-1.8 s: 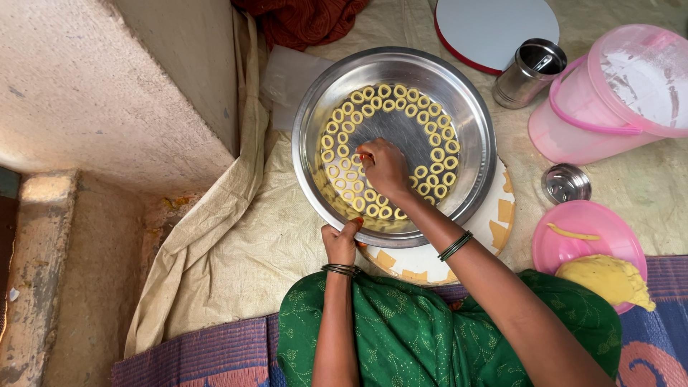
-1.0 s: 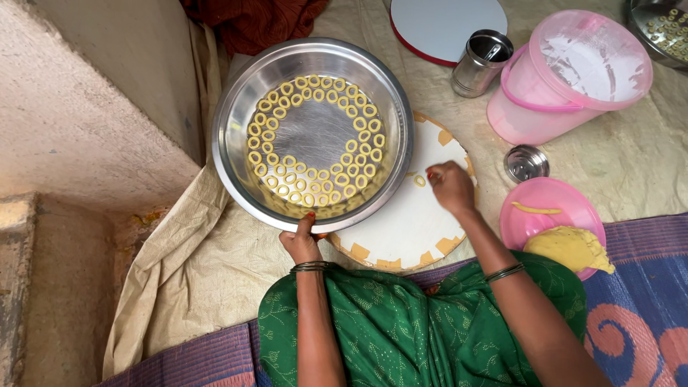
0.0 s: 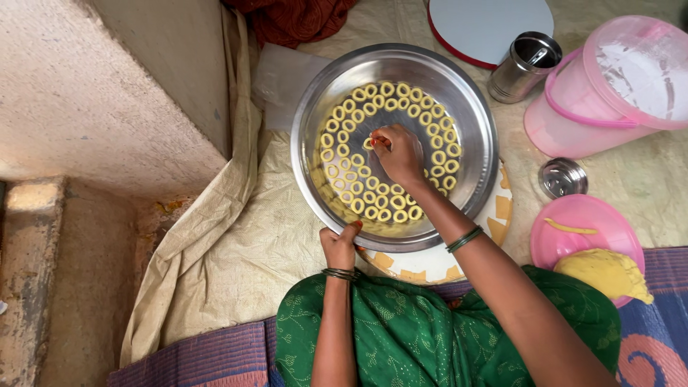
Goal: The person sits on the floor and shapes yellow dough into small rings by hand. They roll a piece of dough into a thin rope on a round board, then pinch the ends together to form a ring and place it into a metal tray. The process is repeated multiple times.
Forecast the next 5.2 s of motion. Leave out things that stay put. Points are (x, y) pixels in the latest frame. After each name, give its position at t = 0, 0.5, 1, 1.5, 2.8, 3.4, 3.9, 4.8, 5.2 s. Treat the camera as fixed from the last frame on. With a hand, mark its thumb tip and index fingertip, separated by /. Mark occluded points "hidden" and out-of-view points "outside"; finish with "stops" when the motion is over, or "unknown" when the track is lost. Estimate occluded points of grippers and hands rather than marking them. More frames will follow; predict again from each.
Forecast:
steel tray of dough rings: (394, 147) (398, 149) (362, 136) (332, 133) (372, 155) (389, 164) stops
small yellow dough ring: (369, 143) (359, 148) (329, 147) (304, 158) (340, 160) (355, 160) stops
small yellow dough ring: hidden hidden hidden hidden (471, 165) (368, 155) (361, 148) stops
left hand: (357, 224)/(361, 231) (359, 223)/(363, 231) (346, 219)/(351, 223) (329, 217)/(329, 212) (351, 221)/(353, 222) (355, 225)/(359, 230) stops
right hand: (373, 144)/(374, 136) (367, 147)/(362, 140) (459, 141)/(461, 127) (417, 181)/(414, 167) (480, 167)/(482, 160) (372, 156)/(368, 148) (372, 151)/(368, 144) (366, 150)/(362, 141) (368, 147)/(364, 136)

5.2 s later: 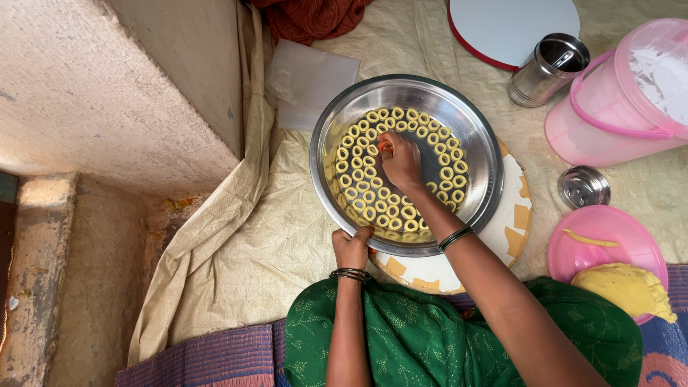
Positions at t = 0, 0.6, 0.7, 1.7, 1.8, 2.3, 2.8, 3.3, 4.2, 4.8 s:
steel tray of dough rings: (406, 164) (406, 165) (406, 164) (393, 160) (381, 155) (352, 82) (328, 81) (330, 83) (342, 80) (342, 80)
small yellow dough scrap: hidden hidden hidden hidden hidden (461, 187) (461, 187) (461, 187) (461, 191) (531, 203)
small yellow dough ring: (373, 149) (374, 150) (374, 150) (363, 152) (355, 150) (334, 84) (314, 83) (315, 85) (321, 86) (321, 86)
left hand: (370, 227)/(373, 231) (369, 227)/(373, 231) (369, 227)/(373, 232) (356, 228)/(358, 230) (350, 228)/(351, 228) (327, 145)/(329, 145) (325, 121)/(323, 122) (336, 141)/(322, 151) (451, 194)/(454, 189) (514, 212)/(518, 202)
right hand: (384, 150)/(381, 138) (386, 150)/(380, 135) (385, 152)/(380, 135) (521, 194)/(528, 185) (511, 202)/(516, 194) (483, 215)/(486, 206) (479, 215)/(481, 205) (478, 215)/(481, 208) (488, 214)/(483, 202) (542, 203)/(539, 195)

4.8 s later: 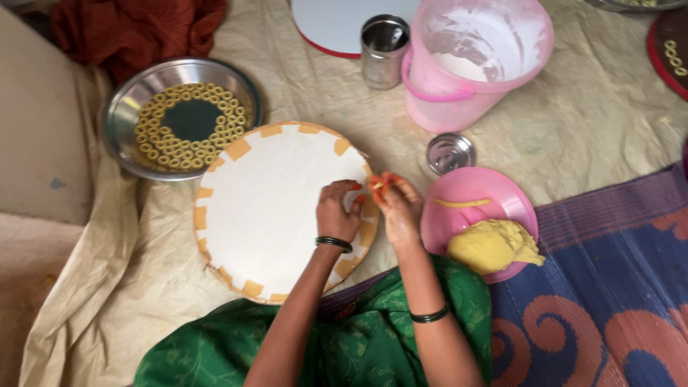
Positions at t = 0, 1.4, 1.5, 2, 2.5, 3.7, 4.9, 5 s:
yellow dough rope: (462, 203) (387, 176) (349, 178) (299, 201) (291, 194) (294, 190) (296, 182) (296, 181)
small yellow dough scrap: (376, 186) (438, 165) (409, 167) hidden hidden hidden hidden hidden
left hand: (357, 200)/(358, 190) (382, 184)/(385, 175) (338, 183)/(339, 174) (269, 221)/(267, 203) (272, 225)/(266, 208) (306, 210)/(288, 185) (288, 188)/(278, 166) (294, 186)/(281, 163)
right hand: (387, 183)/(385, 176) (442, 170)/(447, 161) (414, 171)/(417, 162) (320, 203)/(318, 197) (300, 196)/(302, 190) (310, 186)/(303, 178) (317, 184)/(311, 178) (317, 185)/(312, 178)

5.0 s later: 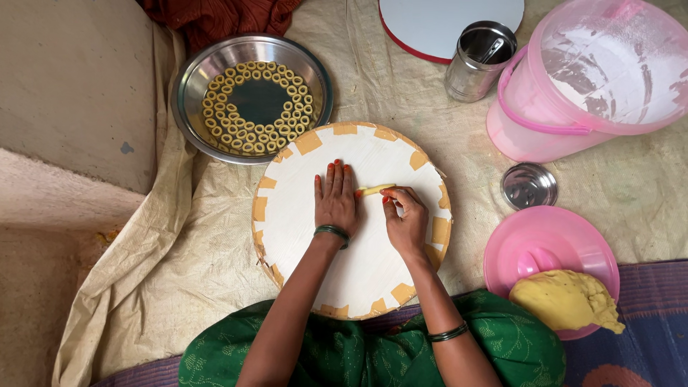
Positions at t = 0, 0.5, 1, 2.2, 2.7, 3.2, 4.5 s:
yellow dough rope: (363, 191) (356, 205) (359, 214) (352, 174) (347, 208) (343, 184) (335, 189)
left hand: (356, 193)/(347, 166) (330, 202)/(334, 198) (365, 233)/(348, 202) (361, 167)/(327, 143) (371, 224)/(349, 186) (369, 168)/(330, 149) (384, 179)/(366, 145)
right hand: (386, 201)/(382, 192) (388, 199)/(382, 191) (390, 198)/(385, 189) (409, 205)/(406, 197) (417, 204)/(413, 194) (413, 203)/(409, 195) (421, 201)/(418, 191)

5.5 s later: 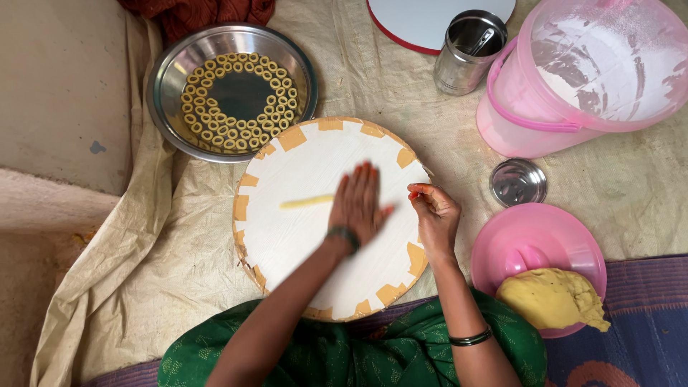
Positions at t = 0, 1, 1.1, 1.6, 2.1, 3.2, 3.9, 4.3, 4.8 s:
round white board with taped edge: (333, 219) (333, 219) (333, 219) (333, 219) (333, 219) (333, 219) (337, 216) (357, 211) (365, 213)
yellow dough rope: (330, 198) (347, 208) (356, 214) (343, 164) (358, 214) (347, 204) (340, 192) stops
left hand: (392, 203)/(374, 167) (407, 239)/(384, 200) (412, 259)/(389, 212) (398, 145)/(374, 113) (410, 250)/(394, 208) (384, 216)/(365, 179) (268, 225)/(261, 226) (286, 225)/(285, 221) (292, 212)/(273, 203)
right hand: (413, 197)/(411, 188) (420, 195)/(418, 185) (420, 195)/(418, 185) (422, 194)/(420, 185) (419, 193)/(417, 183) (416, 194)/(413, 185) (421, 187)/(424, 180) (442, 184)/(440, 181) (450, 184)/(475, 169)

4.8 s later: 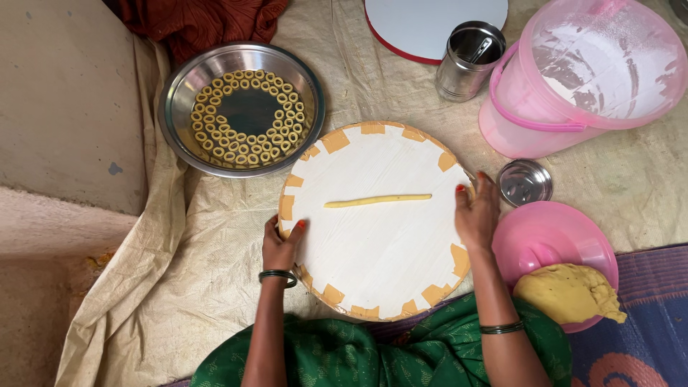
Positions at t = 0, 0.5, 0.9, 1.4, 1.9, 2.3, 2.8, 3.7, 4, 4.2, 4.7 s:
yellow dough rope: (378, 200) (358, 204) (340, 228) (337, 206) (328, 249) (333, 200) (318, 251) (322, 248) (324, 222) (329, 197) (334, 245)
left hand: (305, 224)/(283, 217) (288, 195)/(277, 181) (279, 187)/(285, 177) (280, 183)/(289, 173) (279, 181)/(291, 174) (278, 181)/(293, 174) (277, 182)/(295, 175) (270, 182)/(290, 175) (270, 184)/(289, 176) stops
right hand: (459, 186)/(481, 171) (342, 183)/(356, 151) (345, 223)/(344, 193) (333, 170)/(349, 140) (334, 270)/(341, 234) (316, 168)/(337, 137) (317, 281)/(322, 242) (309, 280)/(317, 239) (304, 224)/(313, 189) (308, 168)/(317, 137) (354, 265)/(361, 227)

